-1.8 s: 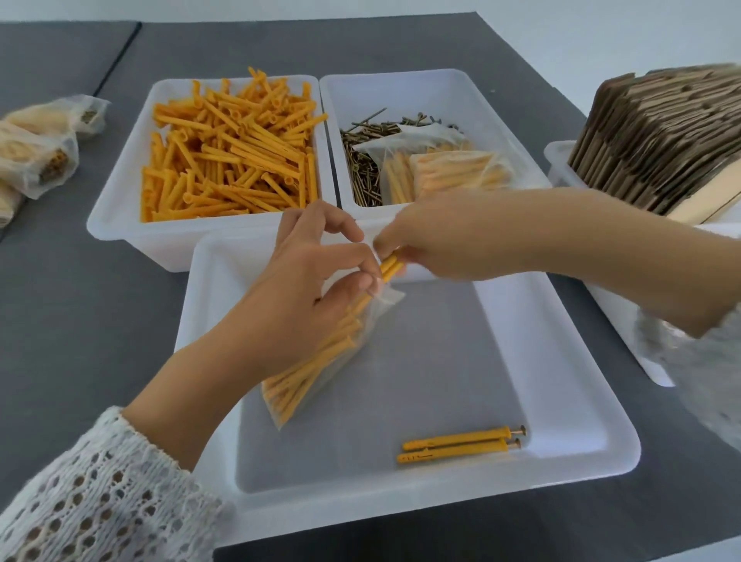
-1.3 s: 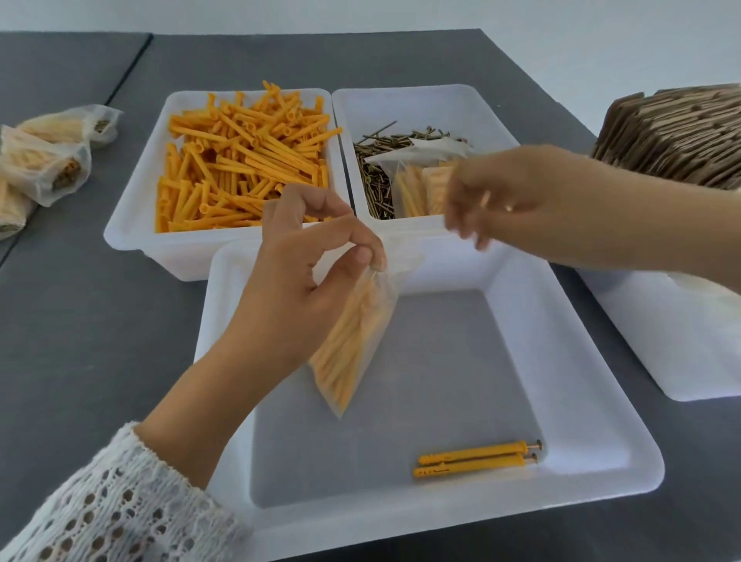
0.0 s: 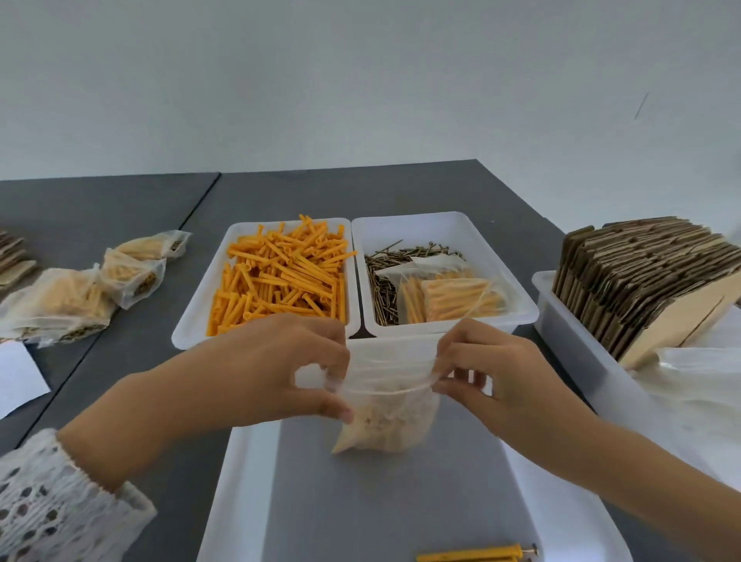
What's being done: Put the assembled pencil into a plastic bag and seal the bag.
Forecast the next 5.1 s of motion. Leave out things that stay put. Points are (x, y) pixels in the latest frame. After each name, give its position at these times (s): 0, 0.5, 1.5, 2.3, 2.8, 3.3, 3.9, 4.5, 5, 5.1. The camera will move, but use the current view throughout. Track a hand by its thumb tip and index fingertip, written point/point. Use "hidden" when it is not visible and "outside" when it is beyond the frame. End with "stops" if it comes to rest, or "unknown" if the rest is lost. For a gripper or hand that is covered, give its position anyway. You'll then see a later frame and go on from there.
clear zip bag of yellow anchors: (388, 406) (404, 400) (411, 389) (405, 414) (406, 415) (413, 420) (409, 424) (391, 410) (441, 436) (441, 436)
left hand: (364, 412)/(339, 394) (369, 353)/(372, 340) (364, 339)/(372, 345) (393, 349)/(396, 354) (427, 360)/(423, 359) (419, 357)/(422, 358) (421, 367)/(421, 372) (371, 360)/(375, 374) (388, 397)/(391, 391) (394, 397)/(400, 386)
right hand: (430, 385)/(428, 384) (450, 385)/(466, 373) (472, 374)/(463, 378) (436, 373)/(439, 376) (421, 361)/(424, 364) (430, 371)/(430, 373) (420, 372)/(418, 375) (456, 406)/(457, 416) (497, 400)/(496, 406) (494, 396)/(493, 405)

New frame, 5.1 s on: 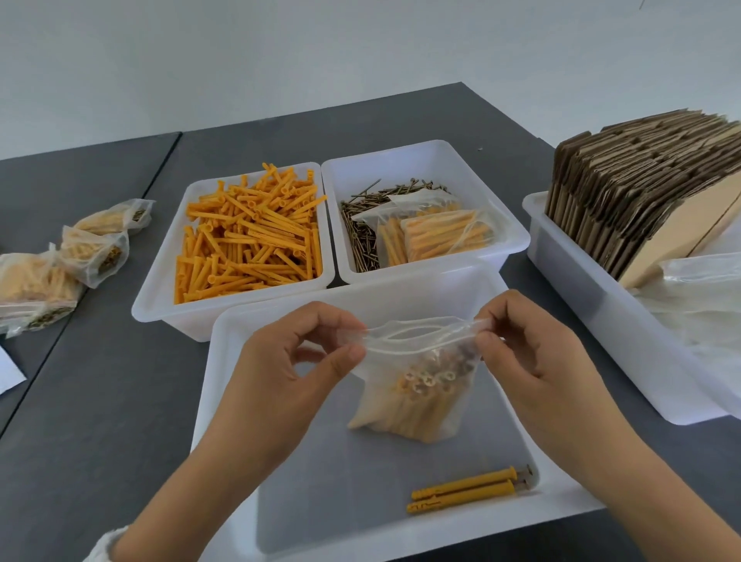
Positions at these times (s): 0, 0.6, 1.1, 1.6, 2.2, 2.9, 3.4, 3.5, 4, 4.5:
clear zip bag of yellow anchors: (417, 382) (405, 390) (402, 400) (407, 409) (414, 399) (401, 413) (408, 421) (406, 413) (406, 384) (460, 380)
left hand: (362, 346)/(367, 334) (358, 340)/(363, 339) (364, 351)/(368, 353) (403, 354)/(406, 356) (374, 352)/(375, 348) (385, 354)/(387, 356) (386, 354)/(375, 365) (382, 353)/(370, 367) (342, 337)/(333, 349) (390, 340)/(398, 344)
right hand: (475, 334)/(474, 343) (461, 347)/(461, 351) (439, 352)/(436, 353) (422, 361)/(419, 359) (443, 350)/(439, 352) (410, 364)/(410, 360) (429, 353)/(436, 358) (445, 349)/(454, 357) (470, 341)/(483, 349) (521, 341)/(514, 344)

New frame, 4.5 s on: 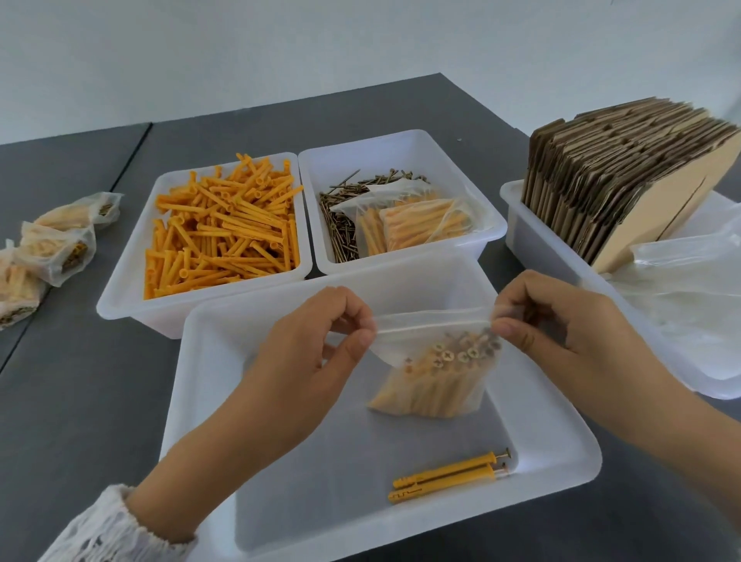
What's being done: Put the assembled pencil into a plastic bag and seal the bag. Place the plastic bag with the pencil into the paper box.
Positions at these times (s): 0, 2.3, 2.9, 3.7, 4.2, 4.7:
clear zip bag of yellow anchors: (435, 365) (403, 207) stops
small cardboard box: hidden outside (701, 198) (480, 300) (483, 376) (469, 387)
large white plastic tray: (370, 423) (180, 389) (32, 520) stops
left hand: (368, 329)/(375, 333) (317, 370)/(318, 304) (347, 356)/(348, 283) (383, 325)/(357, 281) (474, 425)/(319, 301) (417, 382)/(424, 339)
right hand: (496, 325)/(490, 329) (415, 360)/(382, 351) (717, 160)/(727, 151) (623, 291)/(618, 273) (604, 394)/(548, 317) (529, 359)/(490, 359)

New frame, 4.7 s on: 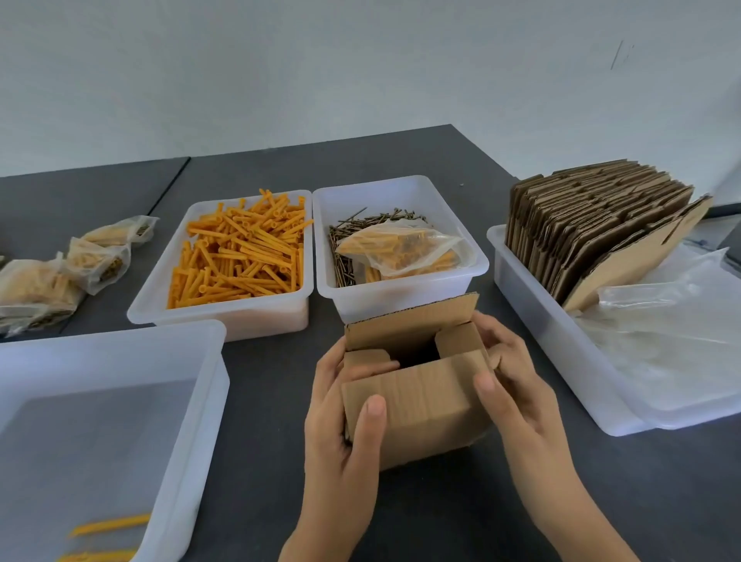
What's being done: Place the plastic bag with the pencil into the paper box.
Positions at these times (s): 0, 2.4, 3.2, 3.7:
clear zip bag of yellow anchors: (399, 247) (399, 247) (412, 163) (396, 303)
small cardboard box: (417, 388) (401, 361) (412, 362) (398, 370)
left hand: (382, 387)/(393, 352) (411, 415)/(352, 320) (406, 391)/(361, 315) (409, 418)/(352, 326)
right hand: (475, 373)/(447, 373) (478, 282)/(460, 267) (394, 141)/(394, 154) (376, 311)/(367, 271)

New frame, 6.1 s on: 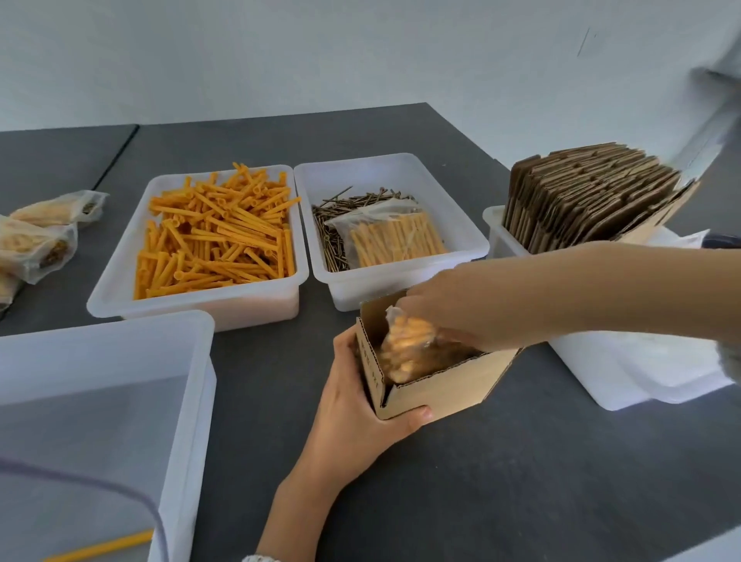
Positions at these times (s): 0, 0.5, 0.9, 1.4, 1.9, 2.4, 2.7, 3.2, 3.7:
clear zip bag of yellow anchors: hidden (414, 326) (467, 270) stops
small cardboard box: (438, 365) (424, 349) (461, 296) (481, 283) stops
small cardboard box: (660, 214) (660, 214) (660, 214) (653, 220) (555, 212) (455, 380) (448, 393) (432, 412) (434, 418)
left hand: (435, 412)/(376, 322) (430, 393)/(371, 308) (455, 332)/(403, 284) (413, 317)/(378, 269) (577, 353)/(482, 306) (421, 400)/(354, 324) (443, 443)/(323, 320) (392, 410)/(410, 377) (398, 422)/(438, 380)

